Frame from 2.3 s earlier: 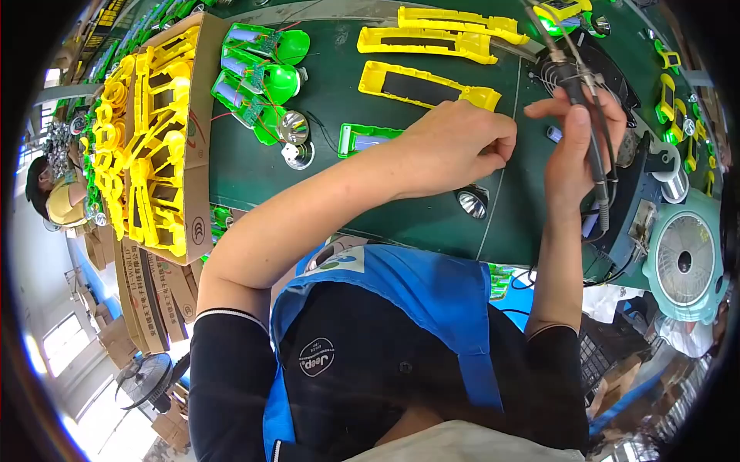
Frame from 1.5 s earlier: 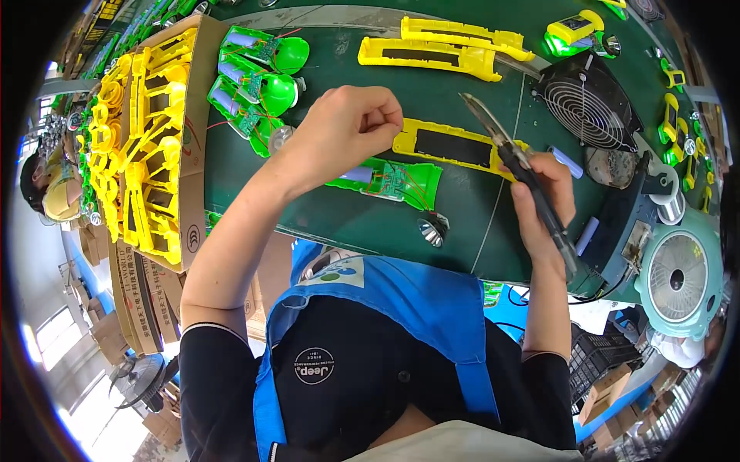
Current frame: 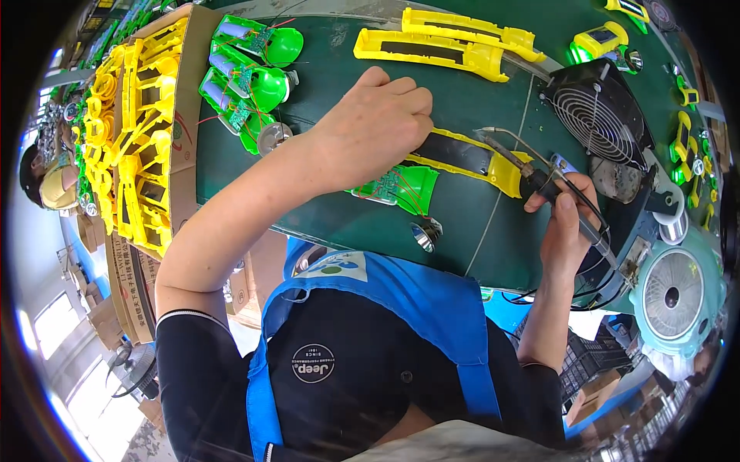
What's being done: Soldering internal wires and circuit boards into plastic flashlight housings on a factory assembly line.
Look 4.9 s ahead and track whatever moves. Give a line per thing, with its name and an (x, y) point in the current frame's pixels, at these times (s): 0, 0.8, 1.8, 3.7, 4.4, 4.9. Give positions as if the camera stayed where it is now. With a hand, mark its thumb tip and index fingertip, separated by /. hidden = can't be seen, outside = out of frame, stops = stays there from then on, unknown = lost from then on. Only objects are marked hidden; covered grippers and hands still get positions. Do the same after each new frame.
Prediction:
soldering iron: (546, 187) (560, 171) (536, 188) (535, 211) (532, 213) (500, 210)
yellow flashlight shell with solar panel: (460, 156) (466, 160) (431, 157) (409, 158) stops
left hand: (404, 138)/(407, 137) (407, 183)/(400, 179) (432, 157)/(429, 160) (348, 164)/(355, 138) (350, 207)/(365, 199) (372, 200)/(376, 200)
right hand: (562, 195)/(557, 178) (573, 182)/(571, 160) (544, 182)/(538, 176) (547, 227)/(547, 203) (549, 224)/(544, 202) (505, 206)/(501, 194)

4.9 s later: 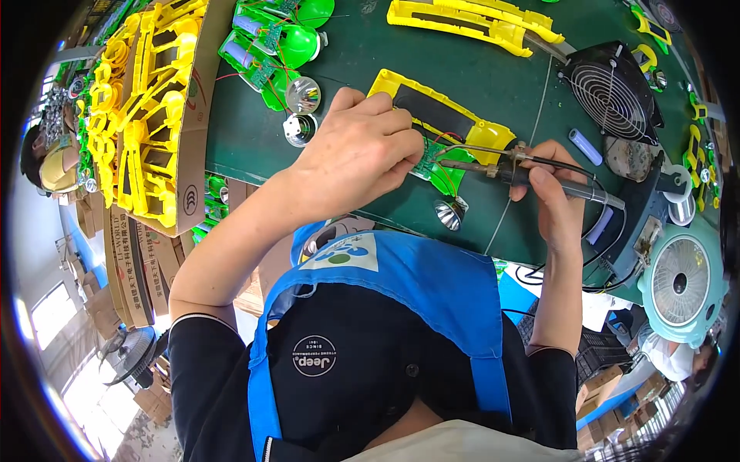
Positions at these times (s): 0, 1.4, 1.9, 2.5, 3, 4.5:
soldering iron: (526, 176) (543, 186) (540, 62) (561, 174) (533, 160) (605, 241)
yellow flashlight shell with solar panel: (439, 114) (439, 114) (444, 122) (438, 24) outside outside
yellow flashlight shell with solar panel: (458, 24) (458, 24) (458, 24) (501, 136) (505, 135) (468, 80)
green flashlight housing with circuit board: (425, 159) (425, 159) (425, 159) (454, 68) outside outside
green flashlight housing with circuit board: hidden hidden (570, 4) (570, 4) (570, 4) (451, 128)
left hand: (398, 161)/(405, 158) (402, 158)/(403, 152) (405, 104)/(413, 82) (383, 79)/(386, 9) (569, 1)/outside (443, 110)/(455, 96)
right hand: (533, 169)/(526, 161) (560, 187)/(548, 171) (526, 72)/(543, 49) (539, 175)/(565, 174) (512, 166)/(532, 156) (601, 261)/(612, 242)

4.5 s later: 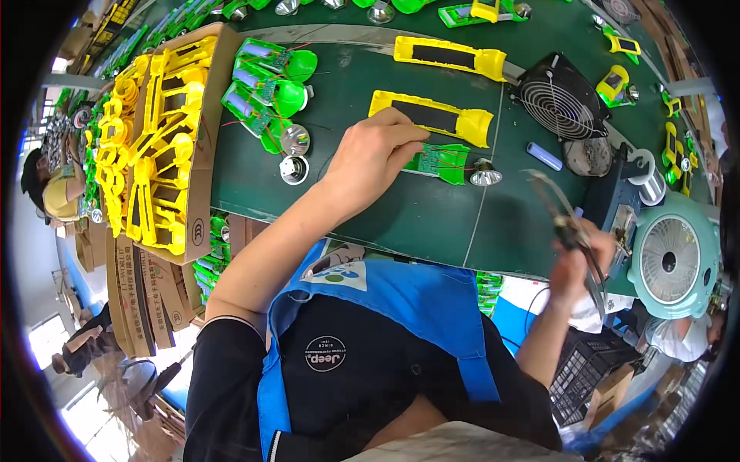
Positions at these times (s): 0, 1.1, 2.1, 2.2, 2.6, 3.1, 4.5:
soldering iron: (572, 233) (496, 210) (497, 210) (496, 209) (505, 209) (522, 195) (502, 122)
left hand: (412, 144)/(422, 131) (413, 165)/(413, 160) (412, 164)/(413, 158) (412, 164)/(413, 158) (412, 164)/(413, 158) (408, 168)/(414, 159) (451, 172)/(455, 164)
right hand: (570, 251)/(580, 233) (499, 212)/(505, 205) (498, 212)/(504, 203) (495, 212)/(502, 204) (508, 210)/(514, 202) (522, 199)/(532, 186) (485, 126)/(499, 107)

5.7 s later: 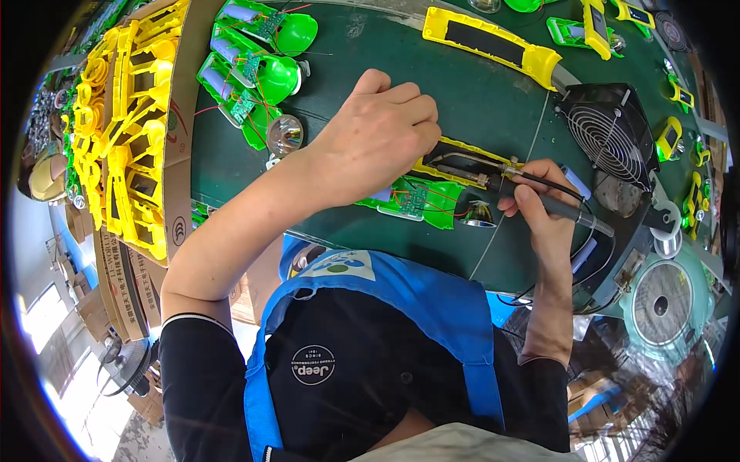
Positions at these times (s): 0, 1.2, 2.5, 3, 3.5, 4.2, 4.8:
soldering iron: (515, 189) (550, 212) (530, 173) (556, 205) (545, 206) (560, 212) (535, 207)
yellow flashlight shell with solar panel: (457, 162) (467, 162) (461, 179) (444, 167) stops
left hand: (412, 146)/(414, 144) (412, 142)/(413, 142) (458, 192)/(467, 188) (448, 176)/(452, 175) (444, 174)/(444, 174) (441, 174)/(444, 173) (417, 220)/(416, 214)
right hand: (516, 185)/(518, 176) (562, 220)/(562, 203) (549, 186)/(542, 161) (571, 204)/(556, 193) (543, 200)/(542, 194) (556, 228)/(570, 205) (539, 224)/(544, 201)

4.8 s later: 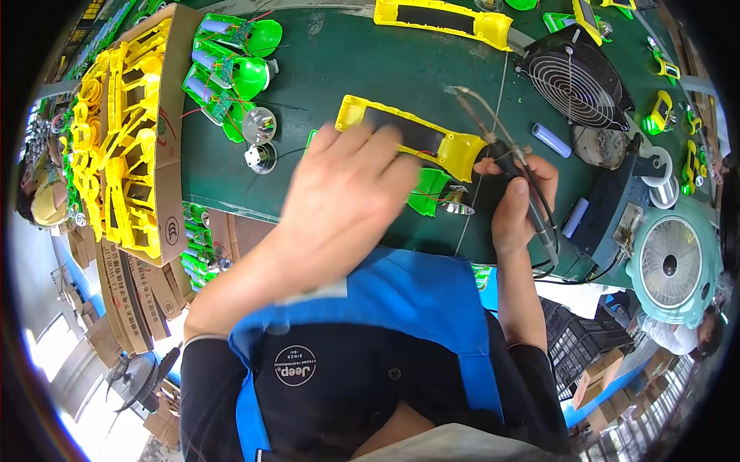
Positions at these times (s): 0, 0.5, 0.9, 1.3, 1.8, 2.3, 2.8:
soldering iron: (509, 164) (521, 184) (497, 197) (496, 199) (514, 195) (533, 125) (496, 113)
yellow flashlight shell with solar panel: (409, 134) (409, 134) (409, 134) (409, 134) (409, 134) (410, 134) (328, 20)
yellow flashlight shell with solar panel: (442, 18) (442, 18) (442, 18) (442, 18) (442, 18) (442, 18) (417, 67)
green flashlight housing with circuit board: (399, 182) (399, 182) (399, 182) (399, 182) (399, 182) (399, 182) (347, 43)
left hand: (384, 187)/(383, 181) (366, 180)/(383, 175) (377, 178)/(380, 177) (379, 178)/(379, 177) (377, 176)/(380, 176) (373, 131)/(382, 107) (293, 70)/(269, 32)
right hand: (515, 180)/(519, 158) (540, 194)/(532, 172) (500, 190)/(496, 180) (492, 195)/(491, 183) (516, 194)/(510, 175) (526, 128)/(532, 108) (469, 99)/(491, 79)

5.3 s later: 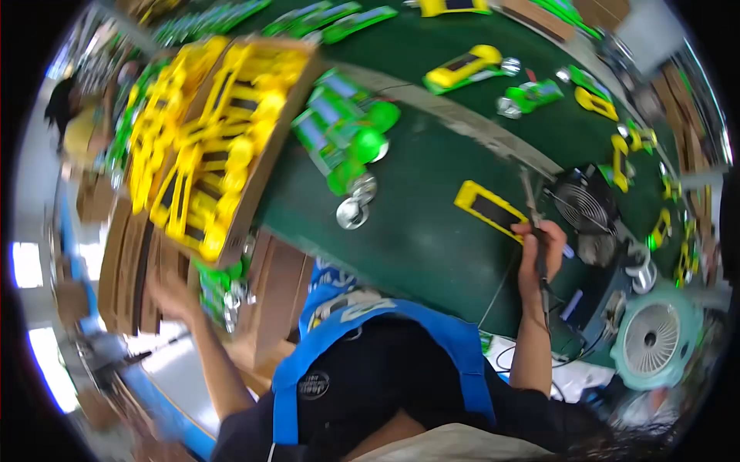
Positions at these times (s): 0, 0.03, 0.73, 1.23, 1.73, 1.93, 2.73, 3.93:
soldering iron: (539, 237) (536, 242) (517, 238) (524, 229) (611, 361) (553, 305) (522, 295) (520, 296)
yellow flashlight shell with solar panel: (495, 213) (493, 213) (493, 216) (484, 196) stops
green flashlight housing with circuit board: (533, 95) (533, 95) (539, 83) (440, 256) (468, 236) stops
left hand: (178, 265)/(167, 263) (160, 268)/(148, 266) (538, 99)/(554, 93) (444, 246)/(450, 215) (432, 246)/(465, 234) (458, 255)/(472, 248) (461, 243)/(467, 239) (462, 243)/(464, 239)
right hand: (532, 237)/(544, 223) (527, 235)/(540, 222) (504, 229)/(523, 218) (515, 223)/(523, 206) (599, 365)/(614, 353) (564, 312)/(561, 299) (522, 294)/(524, 291) (519, 295)/(524, 290)

